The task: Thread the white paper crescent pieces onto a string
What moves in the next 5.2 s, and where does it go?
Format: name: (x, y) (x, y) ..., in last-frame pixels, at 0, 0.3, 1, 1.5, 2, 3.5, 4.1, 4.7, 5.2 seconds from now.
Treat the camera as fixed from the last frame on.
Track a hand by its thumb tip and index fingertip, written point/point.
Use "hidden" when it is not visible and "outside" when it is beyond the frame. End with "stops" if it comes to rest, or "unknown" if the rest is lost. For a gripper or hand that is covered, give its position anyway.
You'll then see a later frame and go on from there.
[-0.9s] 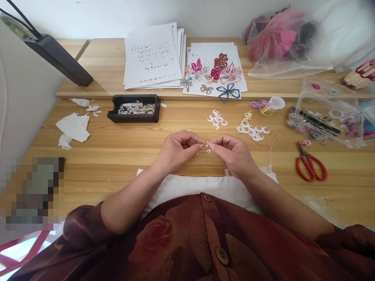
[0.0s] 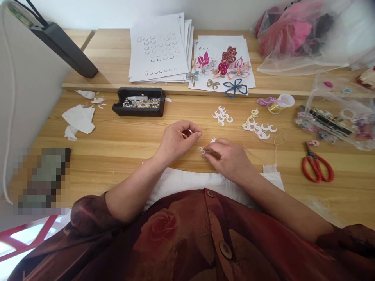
thin yellow string: (200, 133) (200, 133) (201, 136) (200, 135) (200, 136) (209, 141) (201, 133) (204, 135) (209, 142)
white paper crescent: (203, 152) (203, 152) (203, 152) (203, 152) (205, 154) (208, 144) (204, 161) (210, 144) (211, 144)
left hand: (201, 133)/(199, 135) (201, 134)/(199, 135) (200, 137)/(199, 139) (200, 136)/(198, 138) (200, 136)/(199, 138) (212, 140)/(207, 142) (206, 133)/(200, 135) (208, 134)/(202, 138) (215, 141)/(208, 143)
right hand: (205, 153)/(204, 152) (205, 151)/(206, 155) (206, 154)/(206, 154) (208, 151)/(208, 150) (208, 153)/(208, 153) (214, 145)/(211, 149) (207, 161)/(207, 158) (213, 146)/(213, 148) (215, 147)/(207, 149)

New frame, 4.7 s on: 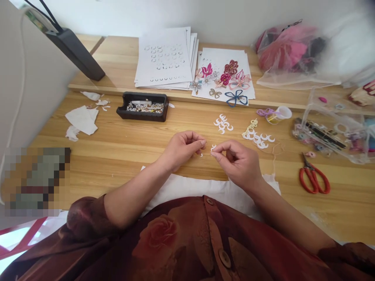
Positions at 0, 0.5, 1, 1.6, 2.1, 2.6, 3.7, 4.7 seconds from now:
thin yellow string: (206, 142) (210, 149) (211, 147) (211, 147) (211, 146) (212, 148) (210, 150) (214, 153)
left hand: (210, 142)/(203, 145) (216, 149)/(209, 150) (213, 149)/(207, 150) (214, 146)/(207, 148) (214, 145)/(208, 147) (208, 146)/(210, 147) (207, 141)/(207, 143) (205, 131)/(202, 138)

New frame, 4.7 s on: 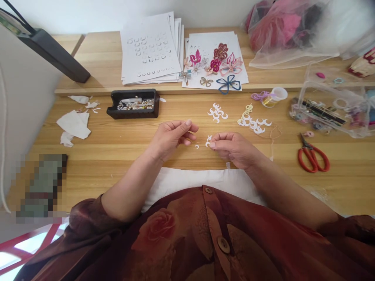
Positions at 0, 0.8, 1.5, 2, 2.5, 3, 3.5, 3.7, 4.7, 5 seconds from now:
thin yellow string: (209, 144) (206, 145) (206, 141) (206, 139) (206, 140) (206, 144) (205, 140) (205, 140) (206, 136) (215, 135)
white paper crescent: (207, 144) (205, 147) (205, 142) (205, 139) (205, 140) (206, 144) (204, 140) (205, 140) (203, 138) (207, 140)
left hand: (196, 121)/(195, 130) (205, 142)/(205, 142) (206, 143)/(202, 145) (206, 139)/(201, 141) (208, 141)/(203, 142) (206, 144)/(203, 145) (206, 140)/(202, 141) (207, 142)/(202, 142) (206, 137)/(201, 140) (207, 139)/(202, 141)
right hand: (208, 146)/(214, 146) (205, 147)/(211, 149) (207, 138)/(211, 143) (207, 139)/(208, 142) (208, 141)/(208, 144) (207, 144)/(209, 147) (207, 139)/(208, 142) (206, 140)/(208, 143) (222, 123)/(213, 127) (223, 137)/(217, 122)

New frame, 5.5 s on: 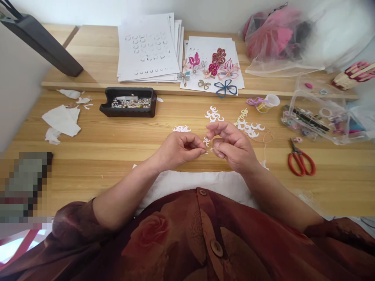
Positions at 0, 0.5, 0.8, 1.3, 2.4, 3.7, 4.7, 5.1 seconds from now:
thin yellow string: (211, 142) (203, 141) (202, 141) (201, 141) (202, 143) (203, 143) (203, 145) (205, 141)
white paper crescent: (207, 151) (202, 143) (201, 140) (201, 140) (202, 142) stops
left hand: (206, 152)/(204, 152) (205, 142)/(199, 143) (204, 141)/(198, 142) (204, 141)/(198, 142) (203, 145)/(200, 146) (203, 143)/(199, 144) (202, 147)/(199, 149) (210, 141)/(200, 145)
right hand: (215, 147)/(208, 129) (206, 147)/(203, 141) (206, 144)/(206, 146) (206, 146)/(202, 149) (207, 142)/(203, 145) (206, 143)/(205, 144) (209, 143)/(208, 146) (206, 141)/(206, 144)

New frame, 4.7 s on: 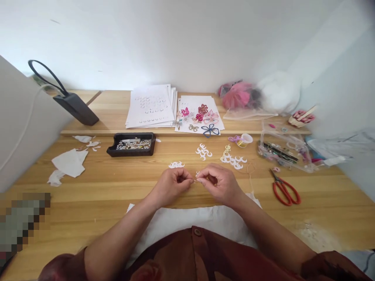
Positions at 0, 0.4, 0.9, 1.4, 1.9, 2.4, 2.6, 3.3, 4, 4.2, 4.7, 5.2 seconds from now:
thin yellow string: (195, 180) (196, 177) (192, 173) (193, 172) (191, 172) (192, 174) (192, 174) (197, 179) (193, 175) (193, 180) (195, 175) (193, 176)
white paper crescent: (195, 180) (195, 178) (191, 173) (189, 171) (188, 170) (190, 172) (189, 172) (197, 181) (191, 173) (193, 179) (194, 174) (192, 175)
left hand: (194, 182)/(191, 184) (199, 177)/(192, 181) (195, 172)/(188, 175) (193, 170)/(186, 171) (194, 171)/(186, 172) (195, 171)/(187, 173) (194, 171)/(187, 173) (197, 183)/(194, 184) (192, 173)/(189, 175) (192, 179)/(192, 180) (195, 175)/(190, 176) (193, 176)/(190, 177)
right hand: (200, 178)/(199, 181) (196, 176)/(198, 179) (198, 177)/(195, 178) (197, 175)/(194, 173) (195, 178)/(193, 175) (196, 179)/(194, 177) (198, 178)/(195, 178) (199, 175)/(199, 177) (198, 178)/(195, 181) (198, 179)/(196, 183) (198, 176)/(198, 178) (198, 179)/(194, 184)

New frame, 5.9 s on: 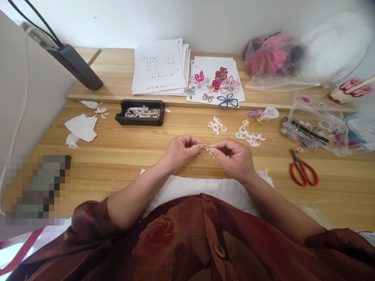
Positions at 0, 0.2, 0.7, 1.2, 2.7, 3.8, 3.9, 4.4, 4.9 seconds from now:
white paper crescent: (206, 146) (205, 145) (208, 153) (204, 145) (209, 157) (203, 146) (204, 146) (209, 152) (204, 147)
left hand: (209, 147)/(202, 148) (207, 145)/(201, 147) (210, 155)/(205, 154) (207, 145)/(200, 148) (211, 159)/(206, 158) (206, 145)/(199, 147) (206, 147)/(200, 147) (211, 153)/(205, 154) (206, 146)/(200, 147)

